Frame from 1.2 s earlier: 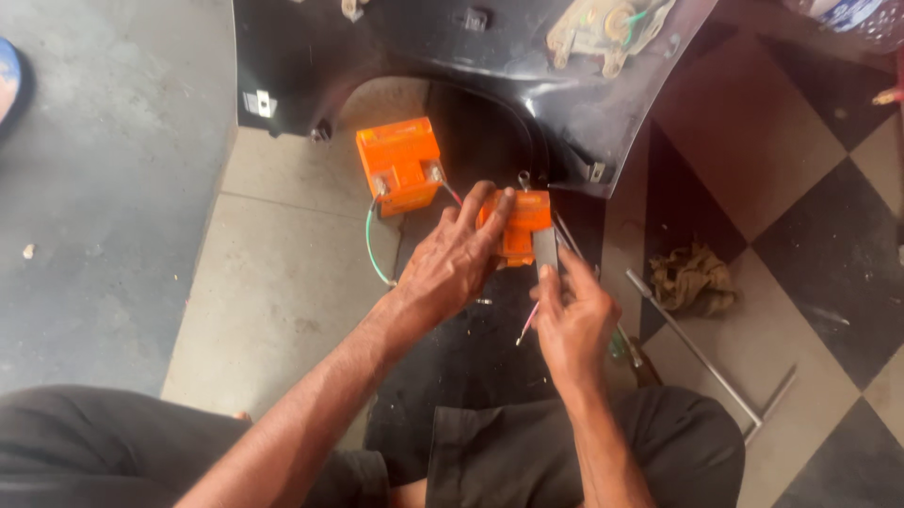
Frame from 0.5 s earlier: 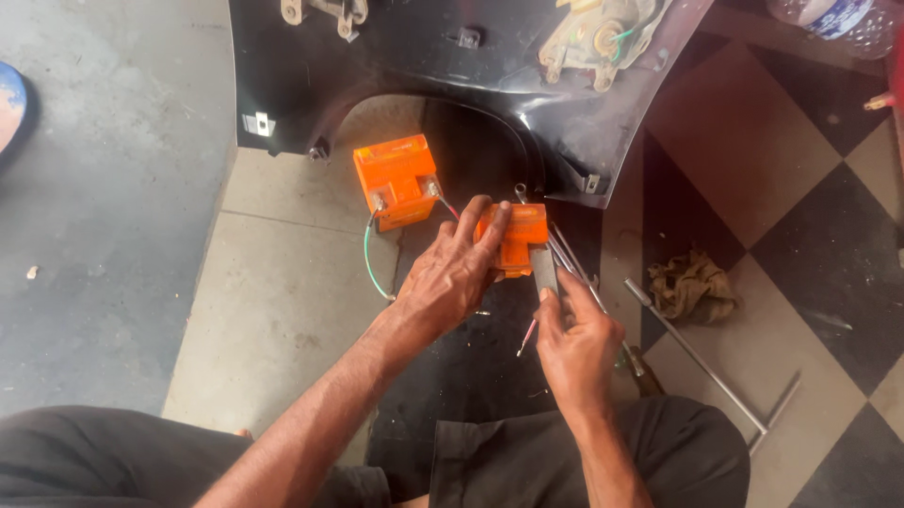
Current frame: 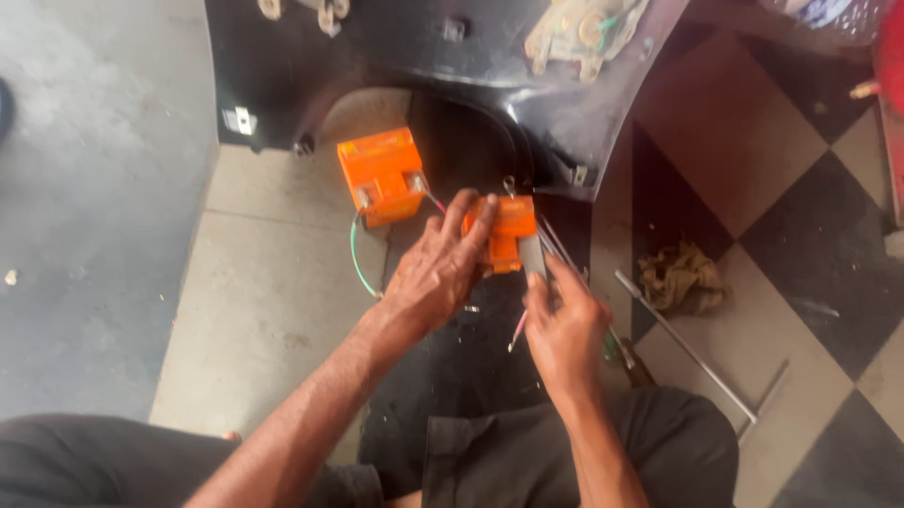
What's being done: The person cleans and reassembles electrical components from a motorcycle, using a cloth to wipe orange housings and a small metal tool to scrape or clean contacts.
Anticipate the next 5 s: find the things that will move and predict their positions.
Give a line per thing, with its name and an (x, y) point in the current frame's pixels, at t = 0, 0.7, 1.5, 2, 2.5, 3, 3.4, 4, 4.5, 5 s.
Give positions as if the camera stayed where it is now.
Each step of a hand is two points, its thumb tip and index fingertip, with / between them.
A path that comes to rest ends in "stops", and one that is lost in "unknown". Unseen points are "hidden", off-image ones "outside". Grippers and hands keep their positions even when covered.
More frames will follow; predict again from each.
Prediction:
flat grey metal file: (534, 265) (566, 277) (534, 271) (530, 265) (559, 270) (536, 263) (527, 270) (590, 269) (551, 273) (548, 279)
right hand: (535, 280)/(547, 256) (557, 284)/(566, 262) (533, 284)/(543, 262) (531, 281)/(539, 262) (561, 282)/(569, 259) (537, 274)/(546, 251) (527, 280)/(539, 258) (588, 277)/(593, 259) (550, 279)/(552, 263) (547, 284)/(553, 268)

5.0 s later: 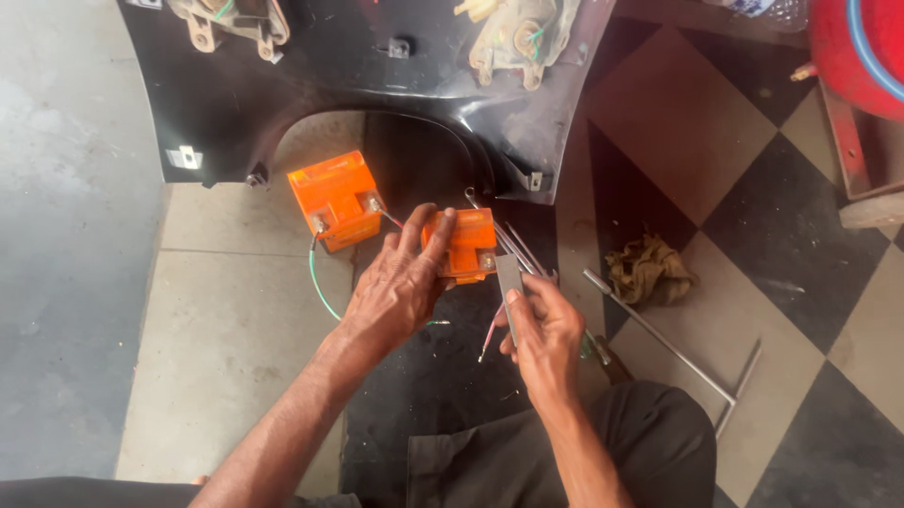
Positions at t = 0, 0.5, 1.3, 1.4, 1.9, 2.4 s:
flat grey metal file: (511, 285) (511, 282) (503, 280) (493, 275) (506, 274) (517, 270)

